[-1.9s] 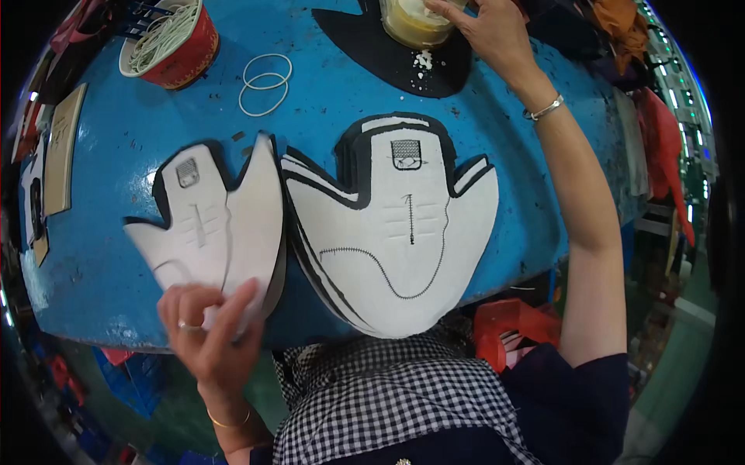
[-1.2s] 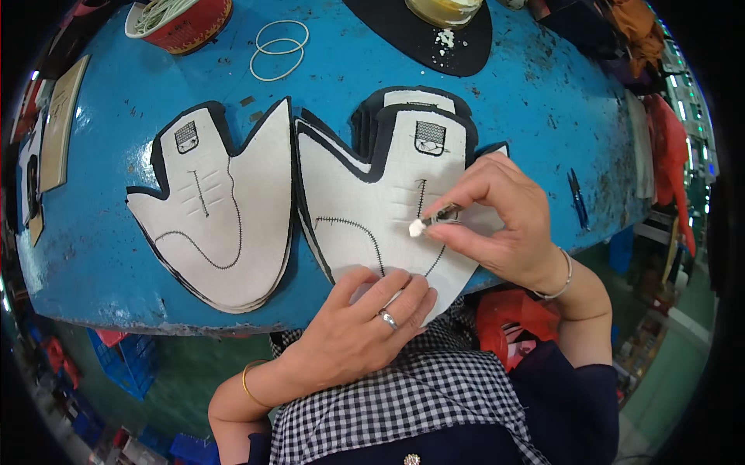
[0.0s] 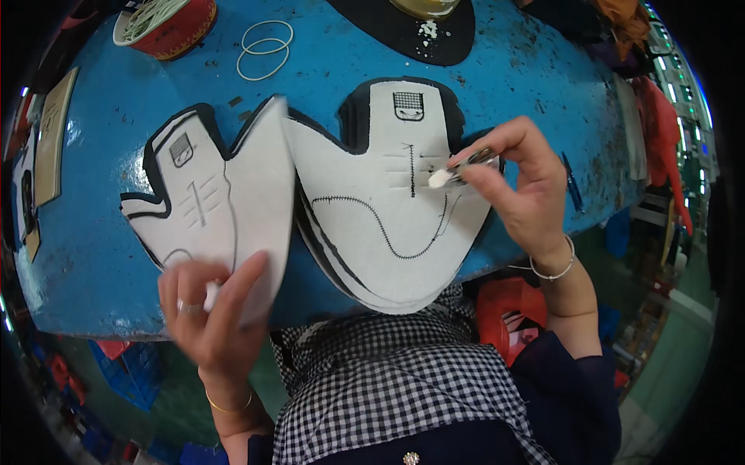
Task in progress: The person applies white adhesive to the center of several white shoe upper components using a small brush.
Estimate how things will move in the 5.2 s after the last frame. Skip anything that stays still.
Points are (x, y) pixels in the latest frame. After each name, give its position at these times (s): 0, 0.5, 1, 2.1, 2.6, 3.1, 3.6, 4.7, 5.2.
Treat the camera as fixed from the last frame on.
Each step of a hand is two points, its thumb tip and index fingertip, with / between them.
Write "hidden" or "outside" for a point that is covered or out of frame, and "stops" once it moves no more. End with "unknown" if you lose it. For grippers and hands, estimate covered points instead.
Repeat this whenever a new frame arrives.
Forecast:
small metal glue brush with white tip: (459, 171) (424, 128) outside (422, 146) (480, 153) (441, 174) (419, 164) (464, 77) (430, 155)
white shoe upper with tangled stitching: (398, 203) (398, 203) (384, 236) (210, 213) (210, 213) hidden hidden hidden hidden
white shoe upper: hidden hidden (427, 122) (427, 122) (389, 206) (212, 214) (213, 217) hidden hidden
left hand: (277, 295)/(268, 262) (407, 304)/(426, 275) (374, 359)/(414, 339) (404, 319)/(412, 281) (398, 297)/(426, 264) (283, 303)/(275, 266) (397, 308)/(416, 277) (384, 326)/(394, 298) (400, 319)/(413, 285)
right hand: (456, 173)/(475, 157) (422, 141)/(442, 124) outside (417, 156)/(443, 138) (482, 154)/(498, 137) (437, 181)/(459, 163) (415, 176)/(440, 158) (472, 65)/(478, 58) (425, 163)/(450, 146)

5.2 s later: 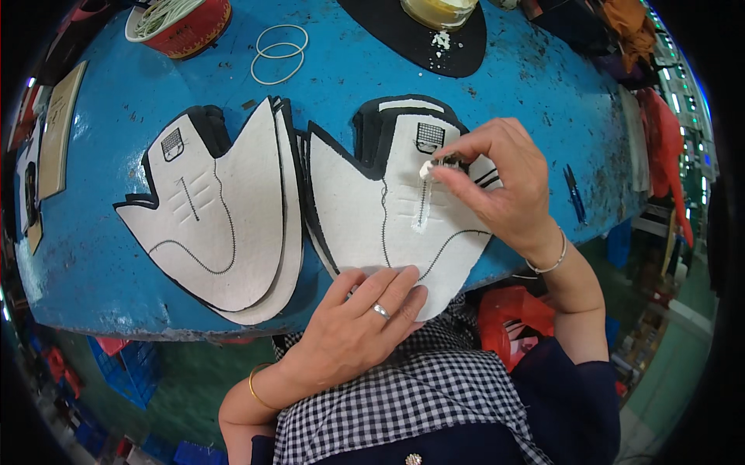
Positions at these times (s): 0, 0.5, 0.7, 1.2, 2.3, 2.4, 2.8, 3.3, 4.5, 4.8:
small metal glue brush with white tip: (440, 165) (520, 145) (475, 177) (428, 170) outside outside (437, 198) (424, 202) (422, 167) (446, 175)
white shoe upper: (403, 221) (399, 276) (256, 219) (233, 213) hidden hidden hidden hidden hidden hidden
left hand: (405, 324)/(419, 292) (388, 366)/(420, 354) (266, 311)/(265, 297) (406, 323)/(417, 291) (313, 316)/(304, 288) (378, 339)/(384, 313) (406, 315)/(423, 285) (407, 319)/(418, 289) (405, 322)/(418, 287) (401, 300)/(423, 273)
right hand: (435, 173)/(460, 157) (534, 143)/(544, 135) (482, 170)/(500, 159) (421, 179)/(445, 162) outside (481, 0)/outside (435, 201)/(454, 176) (424, 212)/(442, 195) (418, 179)/(440, 162) (452, 184)/(465, 162)

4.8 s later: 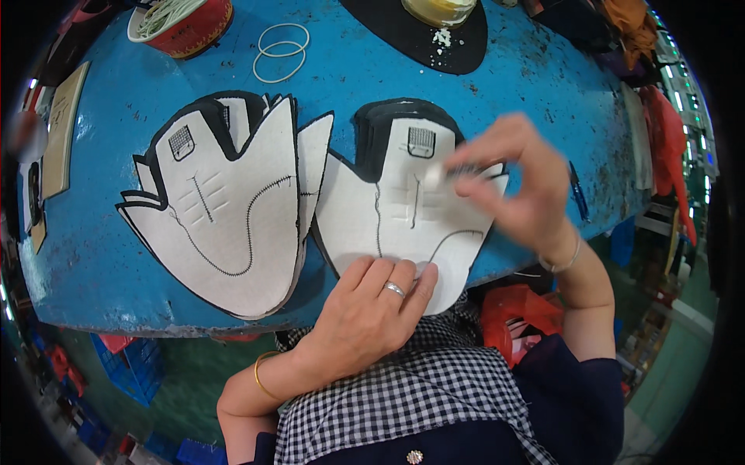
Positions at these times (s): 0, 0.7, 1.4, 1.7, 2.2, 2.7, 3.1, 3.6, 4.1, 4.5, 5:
small metal glue brush with white tip: (449, 173) (481, 5) (427, 175) (494, 153) (446, 189) (419, 174) (475, 16) outside (417, 183) (432, 207) (493, 159)
white shoe upper: (403, 221) (219, 208) (219, 208) (219, 208) hidden hidden hidden hidden hidden hidden hidden
white shoe upper: hidden (406, 215) (406, 215) (408, 233) (222, 217) (222, 217) (222, 217) hidden hidden hidden hidden
white shoe upper: hidden hidden hidden (400, 211) (400, 211) (400, 211) (406, 246) (211, 212) stops
white shoe upper: hidden hidden hidden hidden hidden hidden (402, 215) (402, 215) (402, 215) (396, 220) (287, 291)
left hand: (403, 297)/(426, 270) (324, 309)/(315, 274) (397, 307)/(415, 278) (407, 305)/(431, 277) (323, 319)/(329, 287) (409, 304)/(424, 277) (403, 323)/(438, 293) (294, 298)/(275, 278) (403, 311)/(412, 283) (396, 302)/(419, 273) (322, 373)/(343, 375)
right hand: (455, 182)/(468, 160) outside (425, 185)/(447, 167) (489, 149)/(501, 145) (445, 191)/(464, 178) (415, 185)/(440, 168) (482, 11)/(489, 12) outside (415, 188)/(434, 167) (434, 213)/(450, 197) (501, 146)/(510, 141)

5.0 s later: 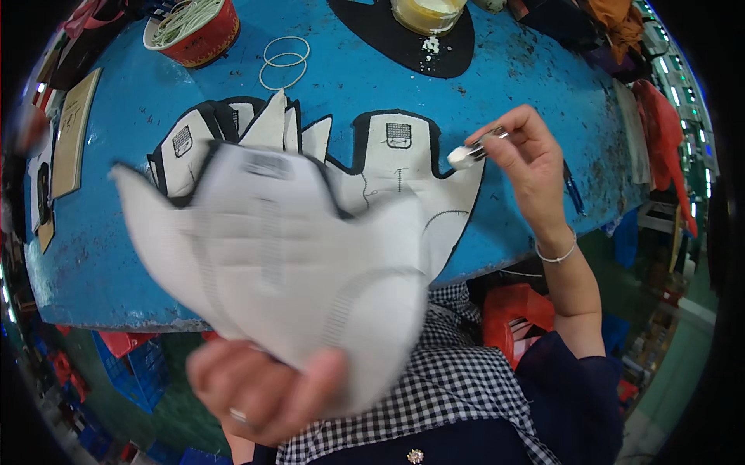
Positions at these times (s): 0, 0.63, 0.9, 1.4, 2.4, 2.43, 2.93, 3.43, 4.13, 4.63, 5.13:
small metal glue brush with white tip: (475, 150) (405, 156) (404, 217) (461, 18) (424, 1) (424, 1) (424, 1) hidden hidden hidden hidden
white shoe upper: (285, 267) (231, 215) (231, 215) (231, 215) (231, 215) (231, 215) hidden hidden hidden hidden hidden
white shoe upper: (405, 180) (405, 180) (405, 180) (395, 201) (379, 286) (365, 289) (264, 189) hidden hidden hidden hidden
stack of white shoe uppers: hidden hidden hidden hidden hidden hidden hidden (227, 208) (257, 161) (242, 221) (279, 188)
left hand: (319, 354)/(336, 349) (386, 305)/(395, 278) (381, 303)/(394, 278) (368, 285)/(398, 263) (403, 347)/(434, 357) (395, 349)/(426, 361) (234, 301)/(213, 272) (162, 243)/(172, 217) (243, 189)/(192, 186) (219, 272)/(198, 224) (249, 262)/(230, 212)
right hand: (483, 139)/(492, 134) (401, 169)/(419, 155) (402, 229)/(417, 214) (470, 13)/(477, 16) (482, 40)/(477, 40) (485, 51)/(479, 52) (359, 199)/(349, 173) (326, 152)/(336, 153) (340, 96)/(340, 98) (337, 108)/(344, 127) (358, 77)/(330, 87)

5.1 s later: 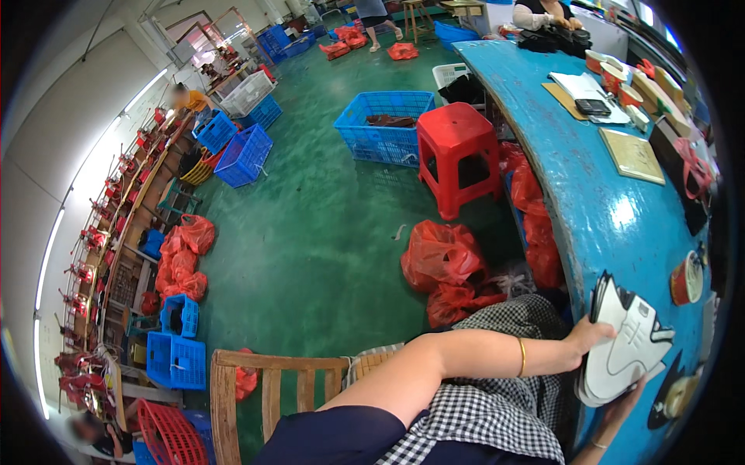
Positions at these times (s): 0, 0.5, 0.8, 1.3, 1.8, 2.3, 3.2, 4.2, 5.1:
stack of white shoe uppers: (620, 343) (622, 354) (620, 344) (608, 228) (605, 207) stops
left hand: (615, 332)/(620, 316) (615, 350)/(620, 325) (615, 336)/(619, 311) (602, 210)/(602, 201) (599, 158)/(597, 135) (686, 315)/(657, 332) outside (427, 464)/outside outside
right hand: (646, 375)/(638, 361) (650, 381)/(643, 365) (641, 378)/(636, 363) (636, 379)/(644, 372) (633, 382)/(637, 379) (591, 409)/(595, 405) outside outside outside

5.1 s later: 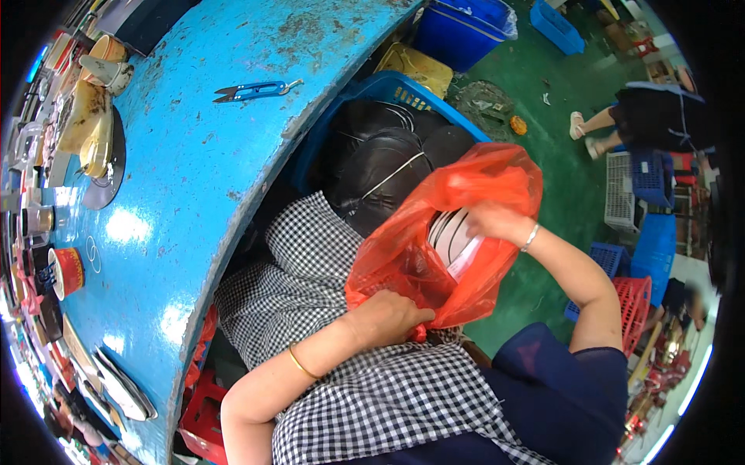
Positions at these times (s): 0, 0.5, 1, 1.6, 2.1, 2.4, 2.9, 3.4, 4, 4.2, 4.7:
red plastic bag: (442, 238) (454, 246) (453, 247) (446, 251) (430, 251) (431, 247) (435, 249) (448, 249) (458, 260) (485, 248) (473, 291)
bundle of white and black shoe uppers: (454, 238) (454, 238) (454, 238) (454, 238) (454, 238) (454, 238) (454, 238) (466, 234) (472, 250) (484, 257) (474, 325)
pink paper label: (466, 256) (466, 256) (466, 256) (451, 261) (388, 239) (383, 224) (403, 231) (403, 231) (403, 231) (403, 231) hidden
left hand: (410, 329)/(423, 319) (416, 324)/(431, 311) (428, 327)/(443, 315) (436, 341)/(447, 330) (414, 331)/(426, 321) (412, 330)/(424, 319) (417, 337)/(430, 323) (432, 330)/(454, 314) (435, 336)/(462, 319) (439, 337)/(469, 320) (415, 280)/(426, 237)
right hand: (472, 239)/(462, 221) (491, 211)/(493, 204) (502, 214)/(485, 188) (468, 222)/(465, 207) (400, 216)/(393, 207) (440, 235)/(427, 224) (482, 230)/(456, 217) (506, 189)/(492, 157) (514, 197)/(518, 163) (563, 228)/(565, 193) (553, 249)/(547, 201)

